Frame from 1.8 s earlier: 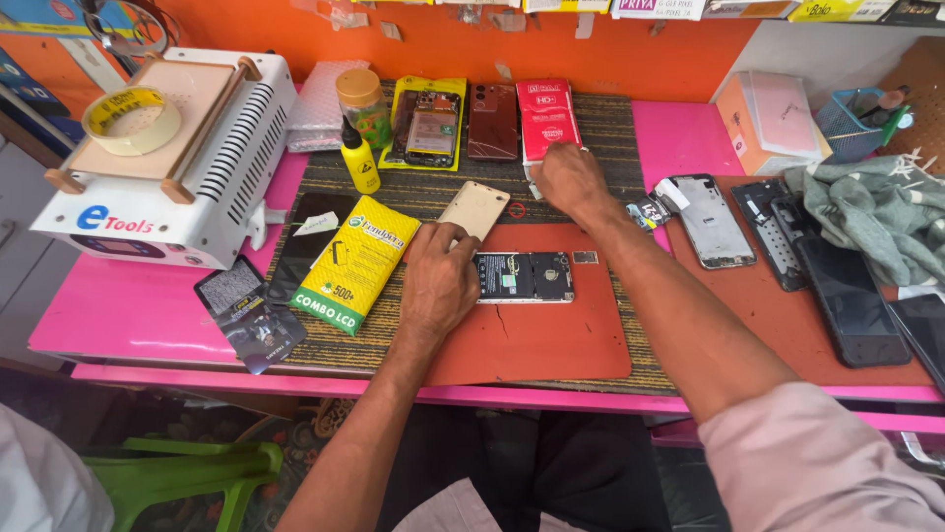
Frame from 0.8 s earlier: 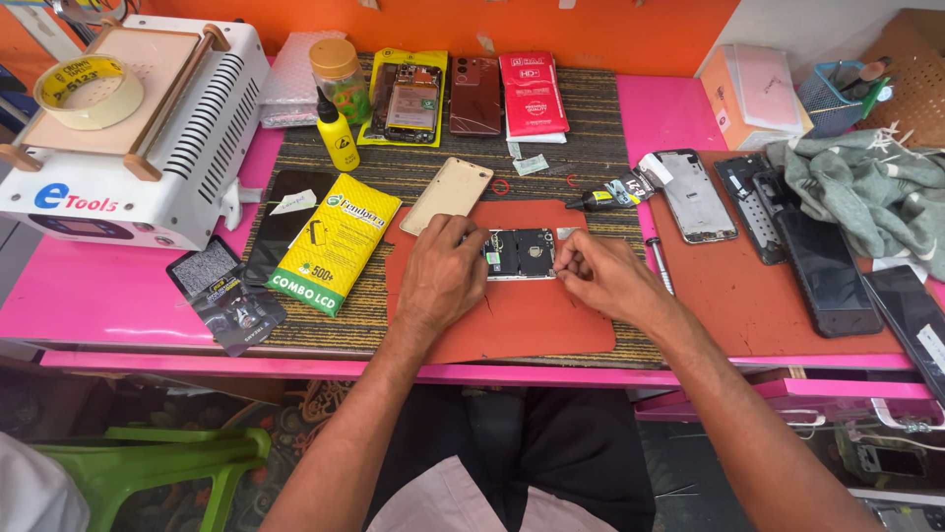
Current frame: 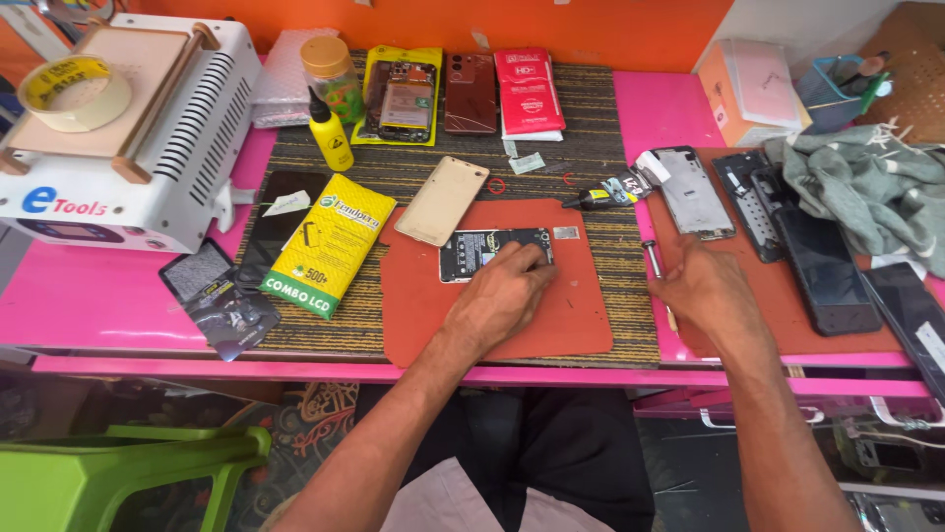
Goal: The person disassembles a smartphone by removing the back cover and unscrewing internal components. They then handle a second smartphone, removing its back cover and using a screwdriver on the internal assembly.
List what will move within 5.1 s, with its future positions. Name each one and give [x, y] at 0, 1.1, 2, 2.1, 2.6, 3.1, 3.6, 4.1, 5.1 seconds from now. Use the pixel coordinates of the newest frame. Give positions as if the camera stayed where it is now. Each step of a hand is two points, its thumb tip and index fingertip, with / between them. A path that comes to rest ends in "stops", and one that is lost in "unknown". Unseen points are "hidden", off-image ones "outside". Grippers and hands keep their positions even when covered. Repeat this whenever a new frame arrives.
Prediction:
silver precision screwdriver: [659, 278] [619, 246] [604, 246] [604, 246] [612, 246] [608, 254] [610, 256] [607, 257] [576, 249]
right hand: [654, 284]/[677, 251] [616, 253]/[667, 211] [599, 255]/[648, 213] [598, 254]/[647, 213] [608, 255]/[661, 214] [599, 261]/[651, 224] [600, 264]/[654, 229] [598, 266]/[650, 232] [571, 258]/[594, 217]

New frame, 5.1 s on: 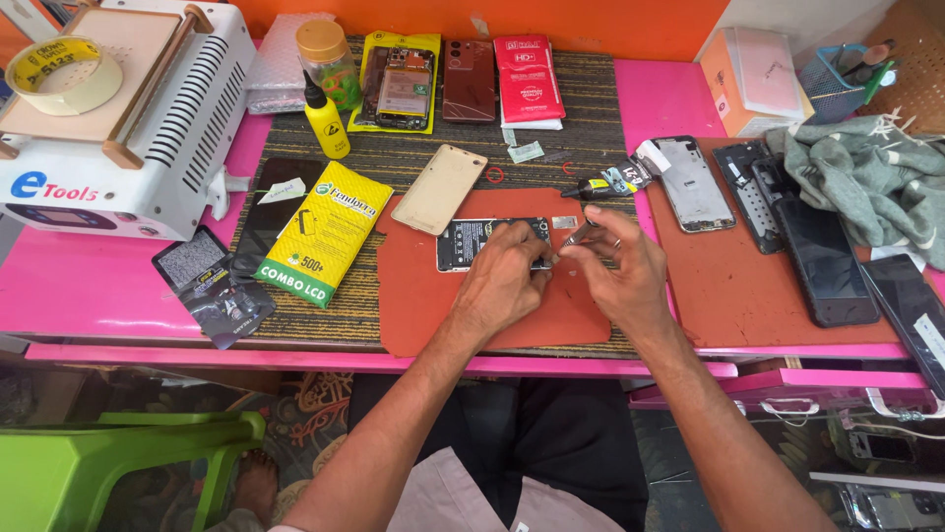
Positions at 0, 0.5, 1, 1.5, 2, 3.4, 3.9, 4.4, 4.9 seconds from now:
gold phone back cover: [439, 189] [439, 189] [439, 189] [439, 189] [439, 189] [467, 178] [452, 173] stops
silver precision screwdriver: [576, 238] [568, 228] [569, 226] [570, 226] [573, 232] [611, 227] stops
left hand: [540, 276]/[546, 259] [514, 268]/[534, 245] [510, 266]/[530, 242] [490, 255]/[510, 227] [477, 254]/[497, 227] [444, 217]/[432, 140] [426, 181]/[417, 139] [476, 214]/[490, 215] [506, 213]/[497, 206]
right hand: [570, 248]/[594, 205] [553, 245]/[583, 189] [550, 241]/[579, 185] [558, 239]/[585, 184] [563, 235]/[584, 194] [609, 225]/[651, 190] [609, 227]/[651, 191] [605, 226]/[646, 191] [610, 224]/[657, 186]

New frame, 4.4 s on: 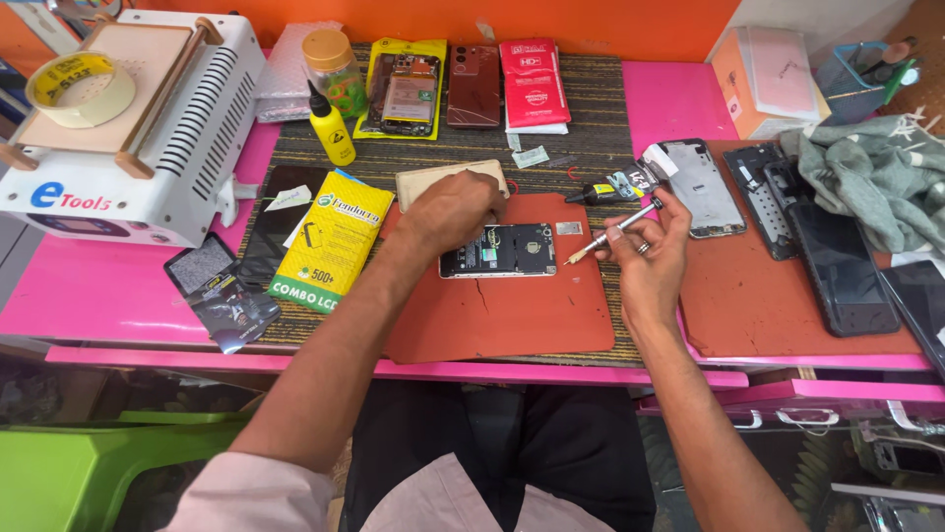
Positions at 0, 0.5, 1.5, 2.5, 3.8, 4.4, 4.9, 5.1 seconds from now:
silver precision screwdriver: [614, 231] [618, 228] [602, 225] [573, 182] [564, 184] [608, 196] stops
yellow Combo LCD package: [331, 241] [331, 241] [331, 241] [331, 241] [331, 241] [328, 219] [257, 198] [258, 206]
left hand: [483, 215]/[497, 216] [511, 214]/[502, 207] [550, 263]/[550, 259] [496, 216]/[509, 200] [475, 239]/[484, 223] [369, 249]/[316, 183] [306, 205]/[231, 162] [312, 212]/[254, 162]
right hand: [613, 228]/[655, 192] [617, 225]/[666, 187] [585, 238]/[642, 190] [555, 191]/[591, 140] [555, 184]/[581, 141] [605, 186]/[653, 160] [595, 191]/[642, 163] [596, 191]/[643, 164]

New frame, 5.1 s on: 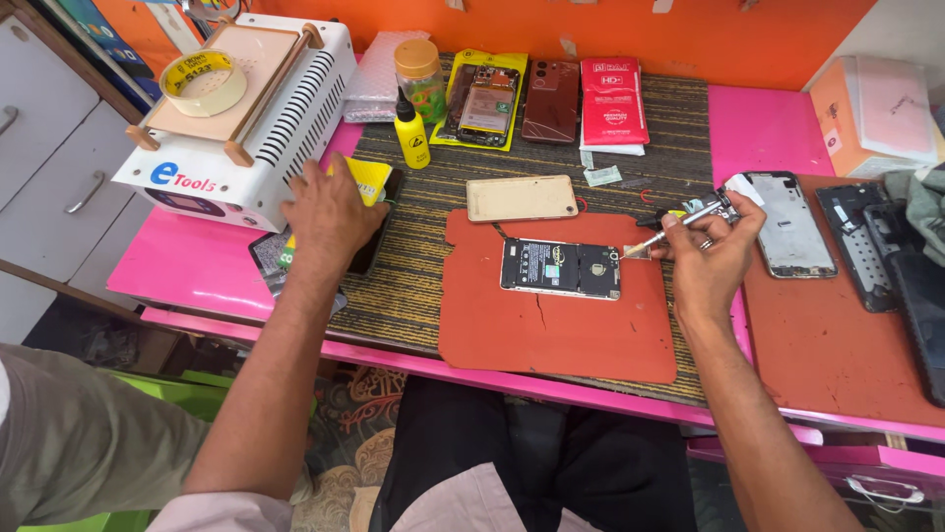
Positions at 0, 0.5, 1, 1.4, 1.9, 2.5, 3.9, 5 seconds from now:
silver precision screwdriver: [676, 228] [673, 230] [685, 219] [690, 214] [683, 207] [658, 235] [601, 253] [622, 253]
left hand: [384, 211]/[339, 160] [472, 222]/[466, 211] [373, 114]/[372, 121] [382, 105]/[375, 107] [594, 259]/[589, 251] [593, 278]/[585, 273] [551, 275]/[566, 254] [543, 271]/[553, 254]
right hand: [670, 219]/[725, 195] [675, 216]/[724, 189] [682, 212]/[731, 187] [693, 212]/[742, 188] [661, 228]/[724, 194] [616, 256]/[666, 200] [582, 260]/[614, 210] [604, 258]/[640, 213]

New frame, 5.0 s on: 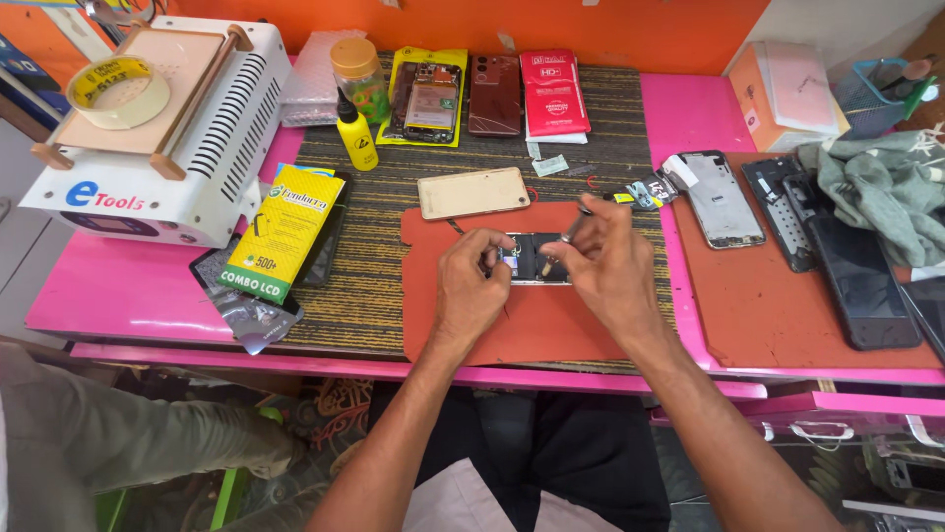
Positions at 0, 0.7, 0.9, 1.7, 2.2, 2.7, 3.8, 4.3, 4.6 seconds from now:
smartphone with exposed black internals: [517, 259] [522, 261] [523, 262] [419, 227] [517, 277] [521, 274] [523, 269] [531, 285] [546, 283]
gold phone back cover: [472, 192] [472, 192] [472, 192] [483, 194] [521, 285] [528, 292] [529, 249] [538, 271] [559, 271]
silver precision screwdriver: [567, 238] [660, 267] [652, 254] stops
left hand: [498, 264]/[505, 247] [516, 279]/[518, 229] [519, 286]/[513, 230] [418, 239]/[418, 213] [493, 296]/[517, 266] [514, 305]/[504, 250] [505, 263]/[506, 239] [520, 278]/[525, 260] [543, 277]/[559, 263]
right hand: [554, 246]/[583, 199] [643, 268]/[653, 214] [635, 270]/[646, 234] [517, 213]/[514, 212] [574, 291]/[581, 270] [568, 294]/[567, 258] [579, 271]/[580, 254] [572, 280]/[578, 260] [566, 294]/[574, 266]

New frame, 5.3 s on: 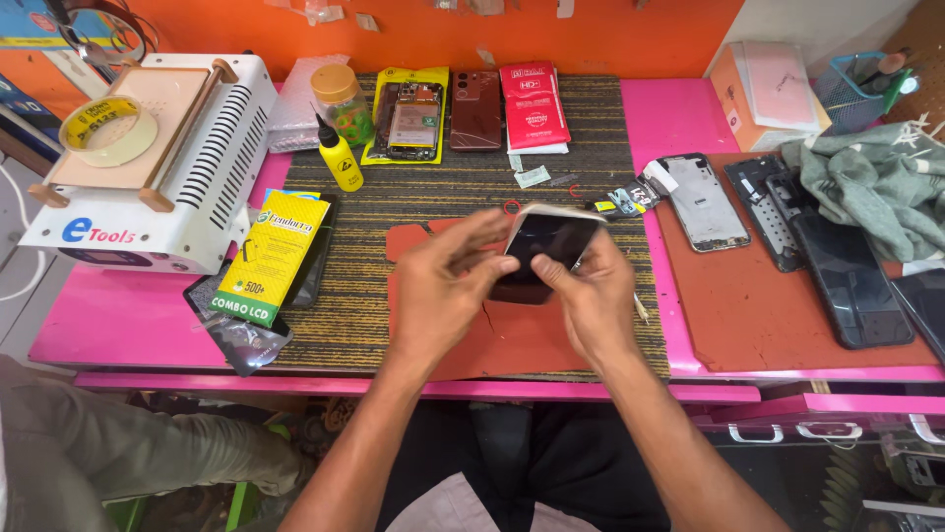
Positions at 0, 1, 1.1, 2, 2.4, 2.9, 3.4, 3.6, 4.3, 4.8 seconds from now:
smartphone with exposed black internals: [542, 254] [493, 230] [523, 223] [511, 239] [508, 239] [510, 238] [515, 237] [516, 230] [715, 187] [706, 204]
small SIM tray: hidden [564, 243] [564, 246] [546, 210] [533, 216] hidden hidden hidden hidden hidden
left hand: [516, 262]/[509, 224] [489, 210]/[468, 180] [527, 235]/[517, 205] [482, 251]/[491, 233] [482, 250]/[490, 230] [484, 248]/[494, 226] [485, 254]/[494, 224] [496, 249]/[498, 220] [526, 258]/[530, 242] [522, 261]/[529, 247]
right hand: [529, 262]/[546, 229] [571, 242]/[572, 240] [570, 245]/[570, 238] [552, 210]/[548, 200] [538, 218]/[539, 207] [564, 254]/[526, 198] [571, 266]/[537, 206] [551, 260]/[582, 187] [696, 219]/[743, 187] [766, 244]/[826, 215]

